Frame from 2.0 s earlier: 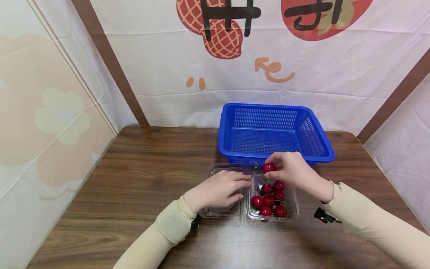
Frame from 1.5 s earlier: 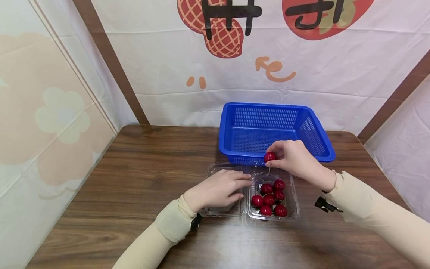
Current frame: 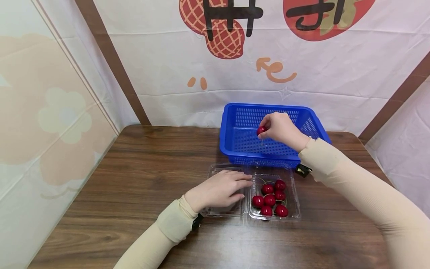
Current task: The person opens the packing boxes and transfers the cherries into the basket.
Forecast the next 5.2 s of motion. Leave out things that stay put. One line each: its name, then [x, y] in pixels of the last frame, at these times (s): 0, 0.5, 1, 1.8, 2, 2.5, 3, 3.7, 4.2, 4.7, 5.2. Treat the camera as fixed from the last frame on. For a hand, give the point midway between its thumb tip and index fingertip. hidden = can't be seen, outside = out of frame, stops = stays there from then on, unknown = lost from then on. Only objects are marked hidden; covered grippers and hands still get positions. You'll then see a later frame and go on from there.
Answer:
red cherry: [261, 131] [253, 126] [248, 123] [243, 121] [240, 123] [235, 127] [234, 132] [235, 136] [233, 138] stops
right hand: [250, 133] [242, 128] [238, 126] [233, 124] [230, 126] [227, 128] [225, 133] [226, 138] stops

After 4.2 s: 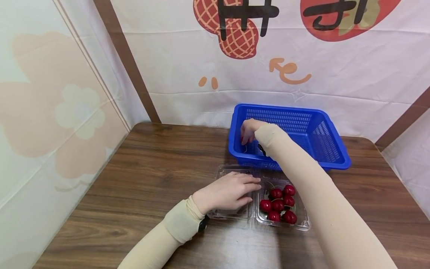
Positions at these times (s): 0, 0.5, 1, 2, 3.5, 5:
right hand: [233, 142] [233, 141] [234, 142] [235, 141] [253, 130] [272, 147]

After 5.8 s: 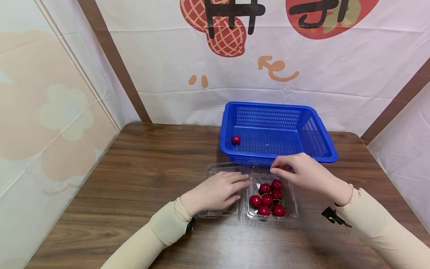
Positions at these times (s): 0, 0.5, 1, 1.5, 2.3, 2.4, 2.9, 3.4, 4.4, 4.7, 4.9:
red cherry: [255, 201] [255, 201] [255, 201] [255, 201] [255, 201] [255, 201] [255, 201] [258, 198] [268, 184] [271, 179] [274, 176]
right hand: [263, 172] [257, 185] [250, 197] [248, 201] [245, 204] [245, 204] [246, 204] [247, 201] [257, 186] [260, 181] [262, 178]

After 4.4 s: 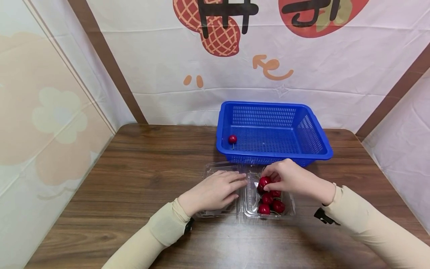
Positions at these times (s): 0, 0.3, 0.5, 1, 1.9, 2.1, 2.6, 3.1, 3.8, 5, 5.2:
red cherry: [265, 182] [268, 177] [270, 174] [273, 164] [270, 148] [269, 145] [262, 140] [257, 137] [250, 128] [244, 123] [244, 123]
right hand: [253, 184] [256, 180] [258, 177] [261, 166] [259, 151] [257, 148] [251, 143] [246, 140] [239, 130] [235, 126] [235, 126]

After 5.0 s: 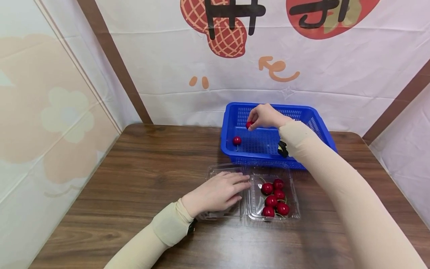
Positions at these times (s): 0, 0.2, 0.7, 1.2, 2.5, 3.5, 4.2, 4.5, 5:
red cherry: [249, 125] [249, 125] [248, 127] [247, 129] [244, 137] stops
right hand: [240, 127] [240, 127] [240, 128] [238, 130] [236, 138] stops

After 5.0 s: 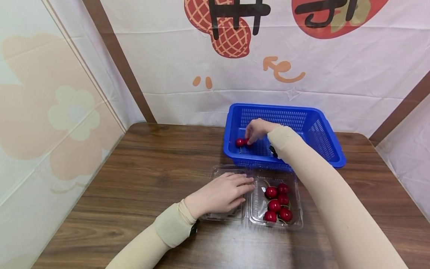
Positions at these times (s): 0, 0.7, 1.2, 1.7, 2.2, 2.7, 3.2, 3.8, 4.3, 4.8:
right hand: [238, 141] [242, 134] [248, 131] [254, 128] [265, 133] [271, 143] [275, 156] [273, 175] [270, 185] [267, 188]

